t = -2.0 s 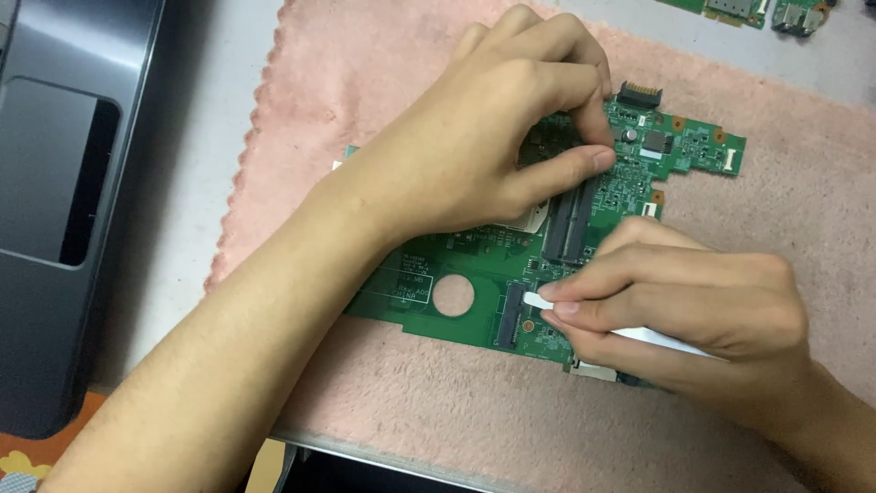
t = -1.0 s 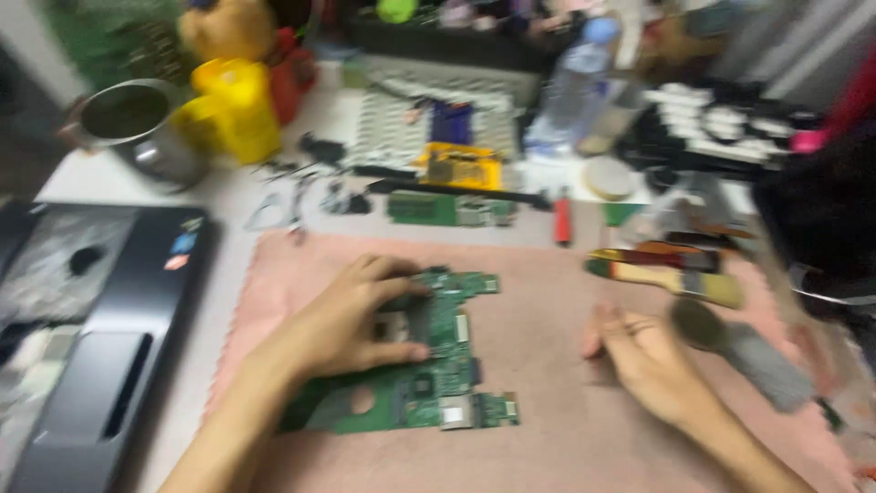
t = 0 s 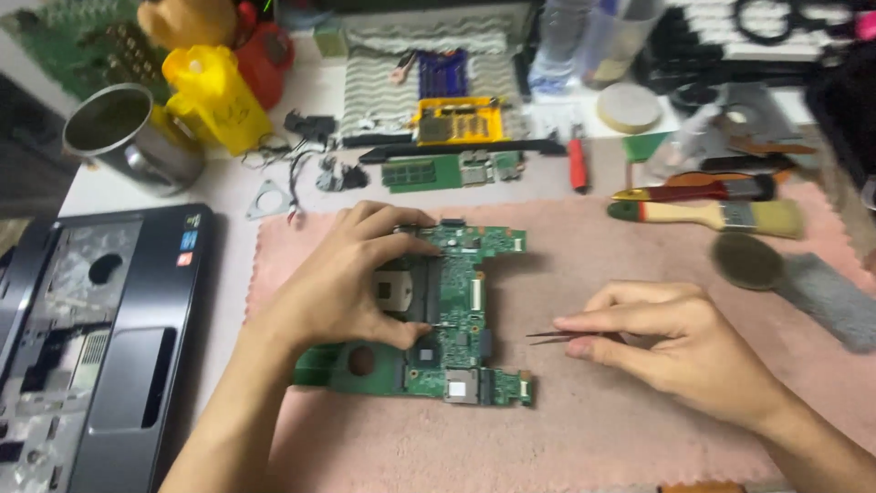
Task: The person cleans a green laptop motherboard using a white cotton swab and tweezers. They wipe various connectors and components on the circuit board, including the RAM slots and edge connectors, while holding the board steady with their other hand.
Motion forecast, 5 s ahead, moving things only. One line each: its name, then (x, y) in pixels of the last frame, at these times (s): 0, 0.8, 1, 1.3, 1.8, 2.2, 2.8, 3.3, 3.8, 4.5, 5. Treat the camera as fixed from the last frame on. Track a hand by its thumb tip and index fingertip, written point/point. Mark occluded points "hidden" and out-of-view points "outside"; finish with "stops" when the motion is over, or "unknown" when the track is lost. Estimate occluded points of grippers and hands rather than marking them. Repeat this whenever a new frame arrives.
metal tweezers: (591, 336) (546, 270) (558, 268) (530, 307) (529, 315) (530, 313) stops
left hand: (423, 339)/(438, 258) (435, 322)/(430, 244) (438, 326)/(429, 249) (437, 323)/(429, 249) (437, 323)/(428, 252) (437, 328)/(428, 253) stops
right hand: (572, 352)/(553, 325) (548, 270)/(532, 276) (545, 289)/(534, 282) (504, 320)/(493, 304) (506, 329)/(492, 313) (503, 321)/(492, 314) (505, 314)/(494, 315) stops

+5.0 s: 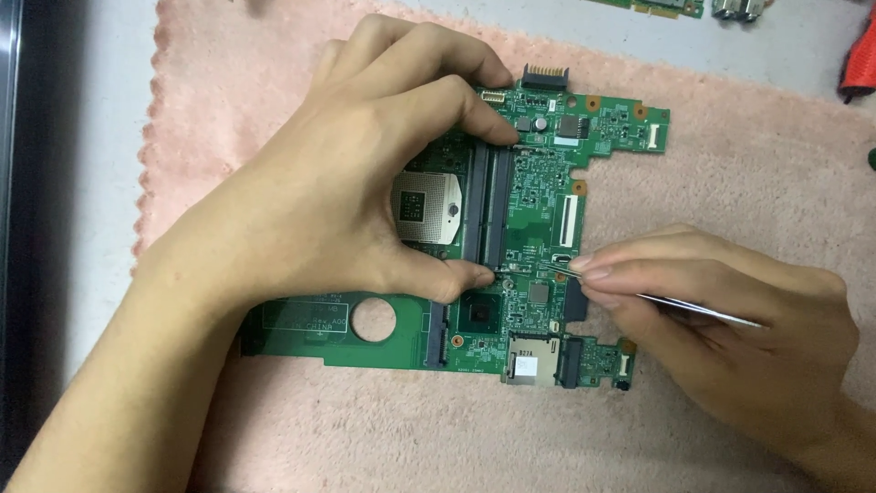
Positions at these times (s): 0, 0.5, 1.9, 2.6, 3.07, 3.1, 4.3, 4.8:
metal tweezers: (658, 299) (673, 287) (631, 293) (634, 290) (628, 288) (629, 288) (650, 320) (647, 323)
left hand: (481, 296)/(502, 149) (491, 298)/(505, 151) (484, 295)/(500, 149) (483, 296)/(499, 150) (484, 297)/(501, 148) (484, 298)/(502, 149) (484, 311)/(511, 168) (485, 314)/(511, 170)
right hand: (603, 279)/(592, 285) (607, 276)/(609, 266) (581, 292)/(590, 284) (590, 291)/(603, 287) (585, 287)/(599, 290) (586, 287)/(599, 289) (605, 327)/(578, 292) (608, 328)/(585, 294)

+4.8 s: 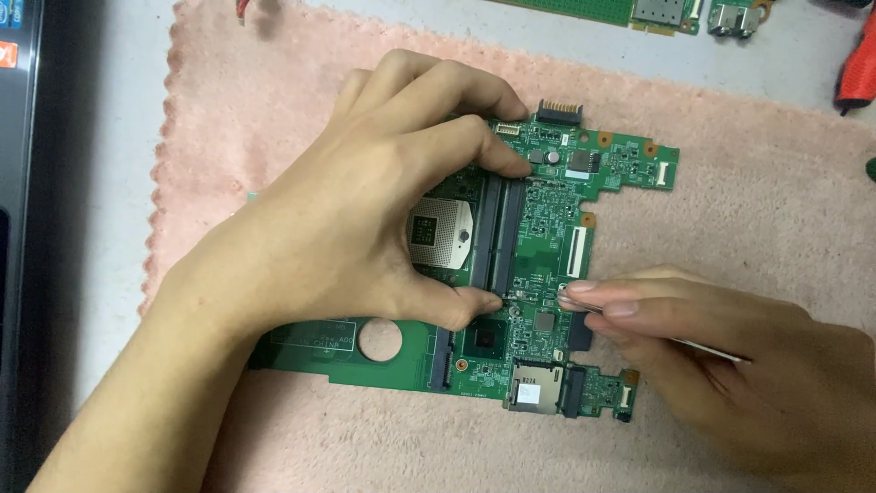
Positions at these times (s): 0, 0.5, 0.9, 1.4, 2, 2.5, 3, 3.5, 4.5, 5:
metal tweezers: (654, 331) (651, 332) (653, 330) (647, 331) (645, 335) (627, 319) (627, 315) (665, 316) (676, 322) (677, 323)
right hand: (615, 337)/(592, 303) (623, 341)/(587, 304) (626, 336)/(588, 299) (611, 328)/(584, 307) (614, 324)/(580, 305) (580, 311)/(578, 295) (612, 311)/(587, 309) (629, 314)/(625, 311) (627, 315)/(624, 308) (623, 313)/(616, 307)

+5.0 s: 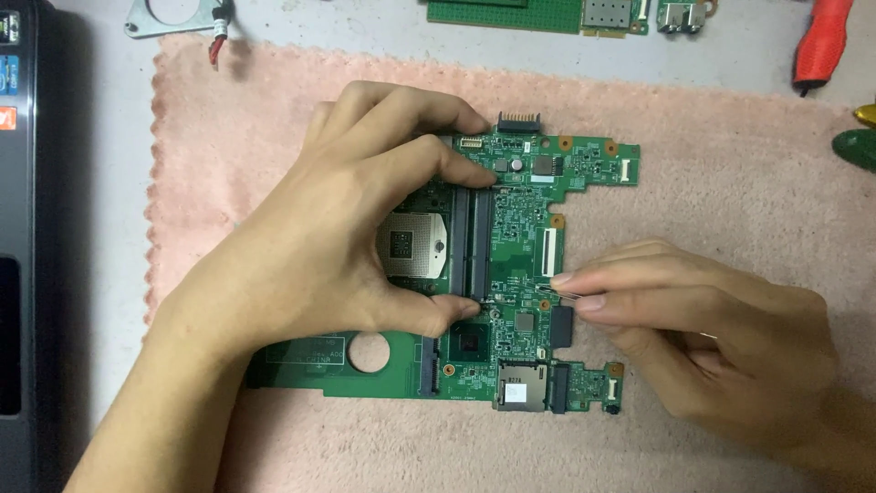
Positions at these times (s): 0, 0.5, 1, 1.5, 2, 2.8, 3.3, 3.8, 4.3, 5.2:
metal tweezers: (641, 315) (646, 313) (643, 308) (654, 296) (653, 309) (702, 233) (733, 251) (700, 238) (695, 241) (676, 221)
left hand: (469, 322)/(483, 192) (470, 321)/(486, 190) (471, 321)/(485, 190) (467, 323)/(484, 192) (469, 324)/(483, 194) (461, 363)/(489, 220) (455, 365)/(473, 226) stops
right hand: (592, 309)/(581, 304) (603, 304)/(592, 303) (594, 302)/(583, 297) (618, 295)/(614, 289) (605, 298)/(597, 296) (690, 244)/(711, 238) (680, 258)/(664, 235) (659, 246)/(650, 205) (651, 255)/(674, 230) (657, 234)/(668, 200)

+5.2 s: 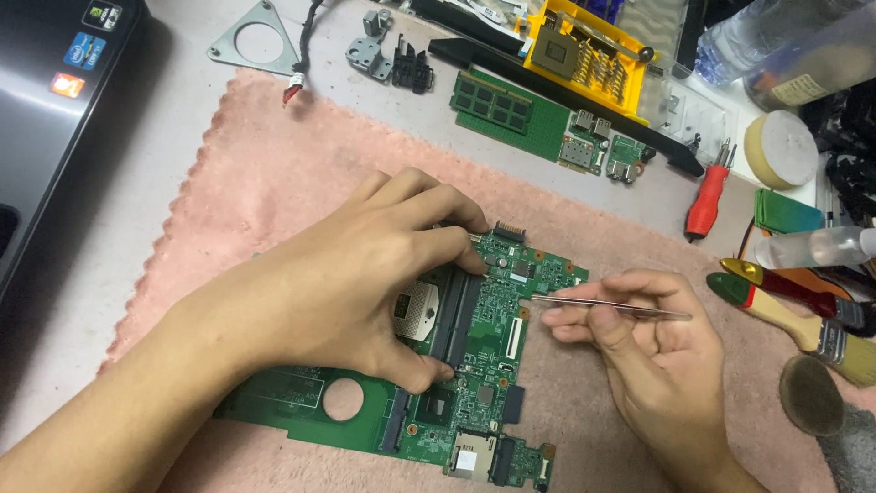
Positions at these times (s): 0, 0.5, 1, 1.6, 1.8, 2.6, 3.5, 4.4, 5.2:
metal tweezers: (610, 305) (588, 357) (579, 365) (585, 352) (584, 353) (578, 349) (580, 363) stops
left hand: (433, 388)/(473, 277) (433, 387)/(474, 275) (432, 389)/(476, 277) (432, 385)/(479, 275) (431, 389)/(477, 277) (433, 387)/(478, 274) (471, 386)/(493, 277) (458, 387)/(492, 279) (459, 387)/(494, 280)
right hand: (597, 313)/(606, 289) (554, 350)/(561, 349) (559, 359)/(552, 358) (568, 344)/(564, 342) (566, 345)/(562, 342) (567, 348)/(564, 344) (567, 360)/(553, 360) (561, 364)/(546, 363) (549, 370)/(541, 358)

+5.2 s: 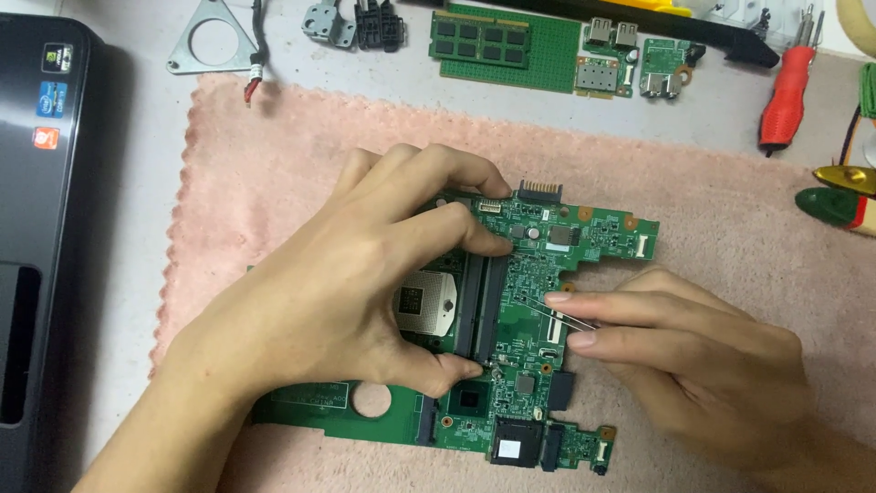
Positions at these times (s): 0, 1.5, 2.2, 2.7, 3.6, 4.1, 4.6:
metal tweezers: (612, 337) (613, 331) (610, 327) (614, 323) (616, 323) (615, 324) (643, 310)
right hand: (585, 348)/(571, 337) (592, 336)/(572, 329) (594, 337)/(578, 328) (601, 334)/(587, 327) (613, 326)/(588, 330) (601, 334)/(587, 329) (638, 316)/(623, 324)

